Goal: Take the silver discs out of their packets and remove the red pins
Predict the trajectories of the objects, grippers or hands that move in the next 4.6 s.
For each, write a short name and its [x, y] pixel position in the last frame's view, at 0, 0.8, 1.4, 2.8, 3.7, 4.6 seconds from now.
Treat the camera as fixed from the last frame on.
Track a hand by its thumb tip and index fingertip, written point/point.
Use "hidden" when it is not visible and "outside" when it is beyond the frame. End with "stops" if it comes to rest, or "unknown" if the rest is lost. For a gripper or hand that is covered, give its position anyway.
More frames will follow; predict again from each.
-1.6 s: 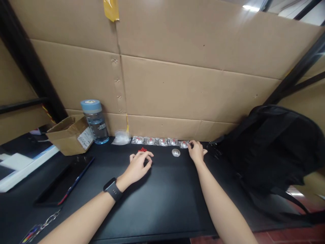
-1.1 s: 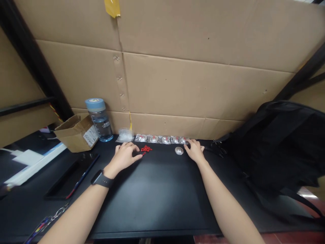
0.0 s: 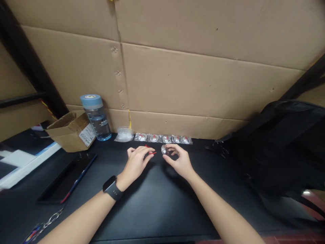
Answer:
silver disc: [164, 150] [158, 158] [159, 158] [159, 168] stops
silver disc: hidden [180, 150] [180, 150] [179, 151] [161, 152] [157, 156]
red pin: [153, 153] [156, 158] [157, 159] [161, 165] [161, 165] hidden
red pin: hidden hidden hidden [150, 150] [155, 153] [156, 157]
right hand: [165, 156]/[166, 147] [157, 166]/[162, 157] [162, 159]/[160, 160] [180, 153]/[178, 150] [162, 159]/[164, 152] [158, 161]/[158, 157]

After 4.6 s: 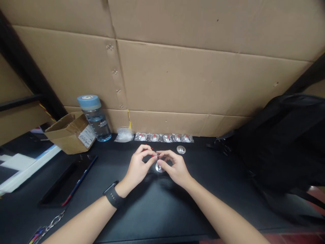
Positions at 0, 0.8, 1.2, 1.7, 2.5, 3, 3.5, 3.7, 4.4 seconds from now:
silver disc: [160, 167] [160, 167] [160, 167] [161, 162] [160, 160] [163, 158] [165, 157] [164, 158] [167, 156]
silver disc: [157, 157] [159, 161] [153, 162] [156, 157] [159, 160] [161, 158] [163, 157] [163, 159] [165, 156]
red pin: hidden hidden hidden [163, 161] [163, 160] [166, 157] [168, 156] [168, 157] [170, 155]
left hand: [156, 156]/[156, 157] [157, 156]/[160, 151] [157, 160]/[158, 160] [153, 155]/[152, 157] [157, 158]/[157, 160] [128, 143]/[127, 139] [125, 142]/[125, 140] [124, 143]/[126, 142] [122, 140]/[123, 142]
right hand: [159, 161]/[158, 157] [163, 162]/[161, 162] [162, 165]/[161, 161] [165, 161]/[163, 162] [161, 158]/[157, 153] [162, 166]/[160, 154] [164, 164]/[162, 153] [163, 164]/[162, 153] [166, 161]/[164, 151]

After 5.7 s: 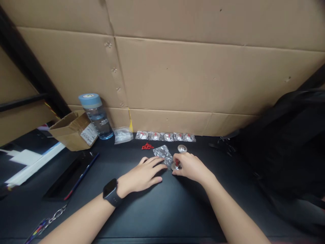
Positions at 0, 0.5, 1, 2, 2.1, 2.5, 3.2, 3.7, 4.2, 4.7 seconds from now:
silver disc: [176, 165] [171, 166] [165, 155] hidden hidden hidden hidden hidden hidden hidden
small clear plastic packet: [164, 155] [162, 156] [164, 160] [163, 156] [164, 157] [163, 161] [160, 155] [170, 146] [177, 137] [173, 137]
left hand: [162, 178]/[169, 169] [161, 185]/[170, 172] [160, 184]/[171, 175] [161, 173]/[165, 154] [161, 167]/[163, 152] [157, 158]/[158, 149] [153, 158]/[157, 151] [151, 155]/[153, 148] [151, 158]/[154, 150] [154, 161]/[158, 153]
right hand: [175, 174]/[177, 165] [173, 174]/[170, 166] [169, 157]/[167, 152] [171, 161]/[170, 162] [172, 161]/[170, 162] [171, 160]/[171, 161] [166, 161]/[164, 153] [174, 149]/[175, 141] [177, 137]/[178, 134] [173, 140]/[177, 137]

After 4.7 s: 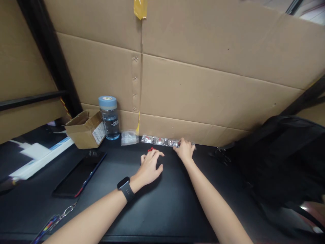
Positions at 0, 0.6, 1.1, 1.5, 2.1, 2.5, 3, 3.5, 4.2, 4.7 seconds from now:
silver disc: hidden hidden [184, 155] [183, 157] [182, 156] [179, 155] [168, 158] [163, 161] stops
red pin: hidden hidden hidden [154, 155] [151, 155] [152, 150] [165, 159] [162, 161] stops
left hand: [160, 165]/[164, 157] [158, 162]/[162, 158] [153, 154]/[158, 147] [152, 156]/[153, 156] [150, 154]/[151, 154] [151, 150]/[151, 152] [164, 159]/[163, 150] [161, 161]/[163, 150] [161, 161]/[163, 152] [167, 165]/[165, 150]
right hand: [176, 147]/[180, 144] [174, 144]/[173, 143] [184, 159]/[181, 154] [184, 159]/[183, 152] [183, 160]/[181, 153] [180, 160]/[181, 149] [167, 165]/[170, 154] [164, 169]/[166, 158] [167, 164]/[165, 162] [169, 163]/[166, 164]

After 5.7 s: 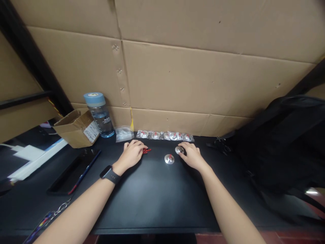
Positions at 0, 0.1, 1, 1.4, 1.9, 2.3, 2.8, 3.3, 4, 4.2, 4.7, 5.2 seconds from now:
silver disc: [169, 159] [169, 159] [169, 159] [169, 159] [169, 159] [169, 159] [168, 159] [163, 155] [162, 156] [170, 152] [176, 146] [178, 147]
silver disc: [179, 150] [178, 150] [178, 149] [171, 147] [159, 153] [161, 156] [156, 163] [159, 157] [161, 156] [168, 152] [175, 146] [176, 147]
red pin: [170, 157] [170, 157] [170, 157] [170, 157] [170, 157] [170, 157] [170, 157] [166, 155] [167, 156] [173, 153] [180, 148] [181, 148]
red pin: [146, 150] [146, 150] [150, 146] [152, 148] [157, 153] [160, 156] [157, 160] [157, 156] [157, 156] [165, 153] [171, 147] [174, 148]
small clear plastic packet: hidden hidden hidden hidden hidden hidden hidden hidden hidden [124, 133] [125, 130] [173, 163]
left hand: [142, 149]/[148, 149] [144, 149]/[148, 150] [147, 147]/[150, 143] [152, 149]/[153, 144] [156, 153]/[157, 147] [157, 154]/[156, 149] [158, 160]/[160, 155] [158, 155]/[159, 148] [158, 158]/[158, 153] [140, 147]/[140, 141] [134, 138]/[137, 132] [169, 174]/[167, 176]
right hand: [181, 153]/[178, 147] [181, 154]/[177, 149] [181, 153]/[180, 148] [172, 152]/[173, 146] [159, 161]/[162, 154] [163, 155]/[162, 158] [165, 157]/[163, 152] [166, 154]/[166, 157] [161, 166]/[160, 151] [166, 158]/[167, 147] [173, 152]/[175, 142] [176, 153]/[176, 140]

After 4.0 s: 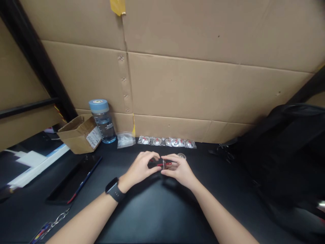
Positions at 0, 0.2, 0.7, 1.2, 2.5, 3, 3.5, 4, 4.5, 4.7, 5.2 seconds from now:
silver disc: [165, 165] [172, 161] [179, 155] [180, 156] [180, 176] [172, 172] [169, 163] hidden hidden hidden hidden
silver disc: [163, 165] [170, 161] [177, 155] [179, 156] [179, 178] [171, 173] hidden hidden hidden hidden hidden
red pin: [169, 165] [175, 162] [182, 156] [183, 157] [181, 172] [172, 168] hidden hidden hidden hidden hidden
red pin: [159, 165] [167, 161] [174, 155] [176, 157] hidden hidden hidden hidden hidden hidden hidden
small clear plastic packet: hidden [126, 140] [127, 137] [175, 172] [169, 168] [168, 166] [168, 168] [168, 169] [166, 164] [166, 165] [163, 163]
left hand: [160, 167]/[160, 161] [142, 155]/[142, 149] [136, 146]/[139, 140] [172, 184]/[170, 186] [166, 199]/[176, 185] [166, 201]/[176, 185] [167, 192]/[173, 184] [162, 172]/[166, 171] [160, 165]/[159, 166] [161, 169]/[166, 164] [158, 162]/[158, 155]
right hand: [163, 176]/[162, 159] [168, 168]/[169, 156] [175, 161]/[177, 151] [178, 162]/[179, 149] [177, 188]/[180, 176] [177, 176]/[175, 169] [170, 166]/[170, 159] [174, 170]/[172, 168] [174, 165]/[170, 158] [174, 168]/[166, 163] [168, 167]/[167, 157]

